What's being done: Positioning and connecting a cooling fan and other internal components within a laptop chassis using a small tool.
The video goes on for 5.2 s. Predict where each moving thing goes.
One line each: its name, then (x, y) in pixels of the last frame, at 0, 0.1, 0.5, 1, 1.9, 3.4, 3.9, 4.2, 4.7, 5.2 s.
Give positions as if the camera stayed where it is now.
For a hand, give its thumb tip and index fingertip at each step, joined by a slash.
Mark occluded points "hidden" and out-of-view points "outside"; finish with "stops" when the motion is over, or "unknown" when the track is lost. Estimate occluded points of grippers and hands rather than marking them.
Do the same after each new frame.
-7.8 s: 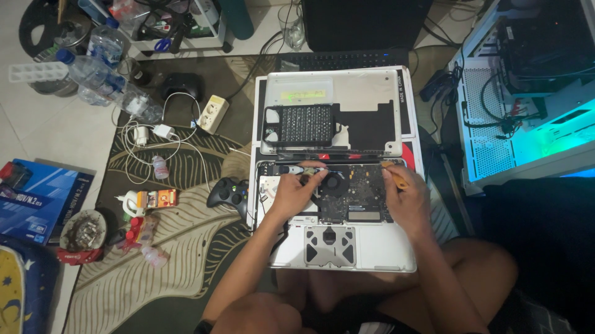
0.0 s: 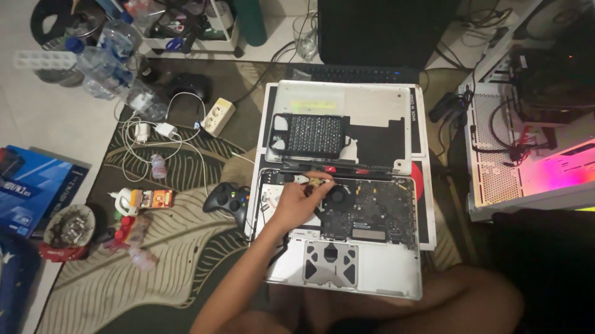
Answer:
small wooden-handled brush: hidden hidden (425, 214) (391, 207) (396, 197) (407, 195) (417, 192) (423, 194) (436, 198) (432, 196)

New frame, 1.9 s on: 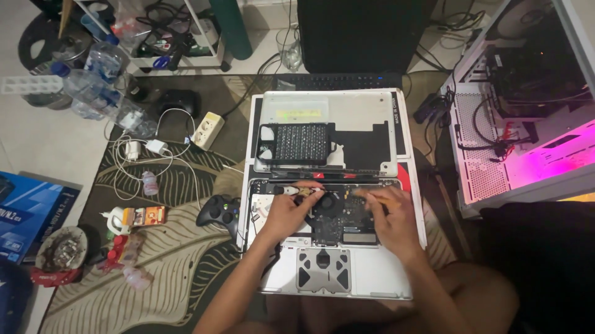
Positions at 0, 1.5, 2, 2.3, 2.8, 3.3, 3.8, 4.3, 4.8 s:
small wooden-handled brush: (379, 199) (390, 196) (398, 193) (405, 194) (418, 197) (413, 195) (405, 191) (393, 195) (383, 200)
right hand: (367, 196)/(362, 199) (377, 192)/(371, 198) (385, 186)/(382, 190) (397, 184)/(388, 191) (415, 185)/(405, 192) (406, 182)/(394, 191) (395, 183)/(389, 181) (383, 187)/(375, 195) (372, 196)/(366, 206)

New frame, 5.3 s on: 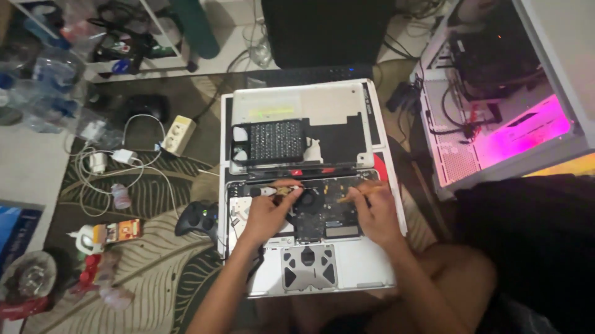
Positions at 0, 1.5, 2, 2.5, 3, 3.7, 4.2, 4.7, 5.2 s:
small wooden-handled brush: (363, 194) (371, 200) (372, 197) (375, 201) (376, 202) (371, 202) (372, 202) stops
white precision screwdriver with black cap: (270, 191) (292, 191) stops
left hand: (299, 199)/(301, 192) (319, 197)/(322, 190) stops
right hand: (353, 190)/(350, 198) (366, 196)/(360, 204) (366, 195)/(360, 202) (369, 196)/(363, 205) (368, 195)/(361, 206) (361, 195)/(356, 205) (364, 198)/(359, 208) (363, 196)/(360, 198) (362, 193)/(358, 198)

